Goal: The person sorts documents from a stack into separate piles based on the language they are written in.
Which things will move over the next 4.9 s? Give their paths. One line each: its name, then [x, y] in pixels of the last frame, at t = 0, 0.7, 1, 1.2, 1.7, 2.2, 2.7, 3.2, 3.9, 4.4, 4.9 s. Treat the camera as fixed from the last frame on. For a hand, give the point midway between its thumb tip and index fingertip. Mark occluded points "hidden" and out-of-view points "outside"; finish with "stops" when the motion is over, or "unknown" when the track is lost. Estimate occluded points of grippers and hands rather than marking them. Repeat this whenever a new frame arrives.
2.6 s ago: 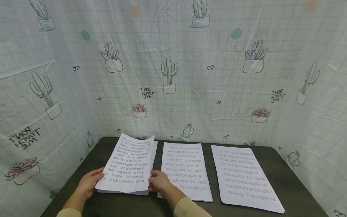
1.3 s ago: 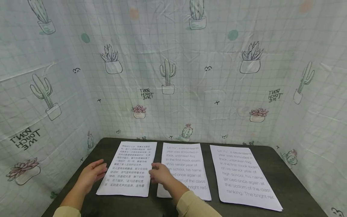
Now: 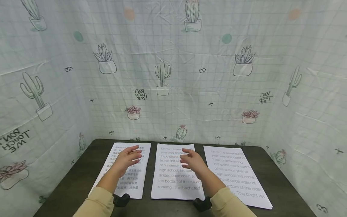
paper sheet with English text: [176, 170] [176, 170] [176, 170] [176, 170] [176, 170] [177, 169] [176, 169] [177, 166] [177, 162] [180, 152] [192, 150]
left hand: [146, 149] [158, 155] [159, 160] [159, 164] [158, 173] [159, 179] [160, 180] [159, 179] [162, 174] [163, 166] [175, 163]
right hand: [187, 153] [208, 158] [209, 164] [210, 169] [209, 178] [207, 185] [206, 186] [206, 186] [207, 180] [211, 169] [223, 167]

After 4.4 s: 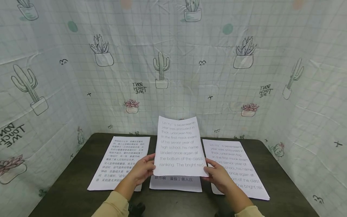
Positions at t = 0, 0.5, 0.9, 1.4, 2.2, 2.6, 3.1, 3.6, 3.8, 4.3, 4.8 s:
paper sheet with English text: [179, 146] [191, 144] [205, 145] [220, 147] [233, 157] [232, 162] [231, 166] stops
left hand: [163, 160] [174, 157] [187, 157] [202, 158] [217, 169] [217, 174] [218, 177] [217, 176] [217, 175] [214, 168] [195, 158]
right hand: [210, 163] [222, 161] [237, 163] [251, 164] [270, 174] [270, 177] [269, 182] [268, 183] [269, 183] [271, 174] [258, 163]

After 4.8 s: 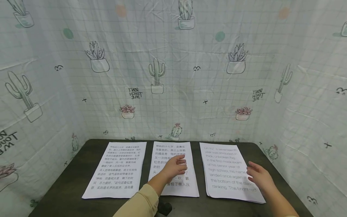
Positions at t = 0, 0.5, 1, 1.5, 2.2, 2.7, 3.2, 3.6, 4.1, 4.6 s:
paper sheet with large Chinese text: [172, 168] [172, 168] [172, 168] [172, 168] [172, 168] [173, 167] [173, 167] [173, 166] [173, 166] [174, 155]
left hand: [192, 161] [166, 153] [152, 154] [154, 165] [154, 171] [158, 174] [158, 174] [159, 172] [160, 174] [161, 166]
right hand: [253, 165] [230, 157] [214, 156] [206, 166] [202, 174] [201, 177] [201, 178] [201, 179] [201, 178] [205, 169]

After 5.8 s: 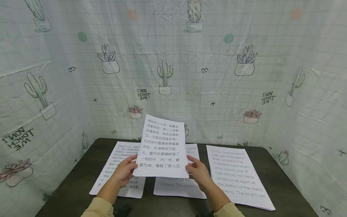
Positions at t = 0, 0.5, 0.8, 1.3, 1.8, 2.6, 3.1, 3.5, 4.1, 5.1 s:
paper sheet with large Chinese text: [163, 145] [147, 147] [139, 148] [131, 154] [129, 164] [127, 168] stops
left hand: [145, 159] [128, 161] [119, 161] [111, 165] [109, 171] [108, 169] [130, 160] [149, 154] [164, 160] [163, 179]
right hand: [192, 161] [177, 162] [168, 163] [158, 167] [154, 175] [156, 175] [172, 162] [190, 157] [209, 166] [209, 185]

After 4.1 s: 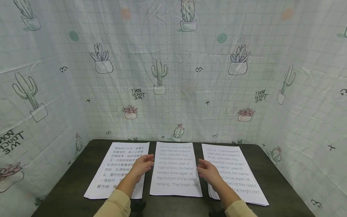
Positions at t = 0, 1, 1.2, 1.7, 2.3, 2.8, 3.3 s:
paper sheet with English text: [175, 168] [175, 168] [175, 168] [180, 155] [201, 151] [221, 156] [232, 163]
left hand: [160, 159] [159, 178] [160, 180] [164, 171] [184, 165] [205, 170] [216, 177]
right hand: [204, 164] [205, 183] [205, 184] [210, 173] [235, 171] [257, 175] [270, 181]

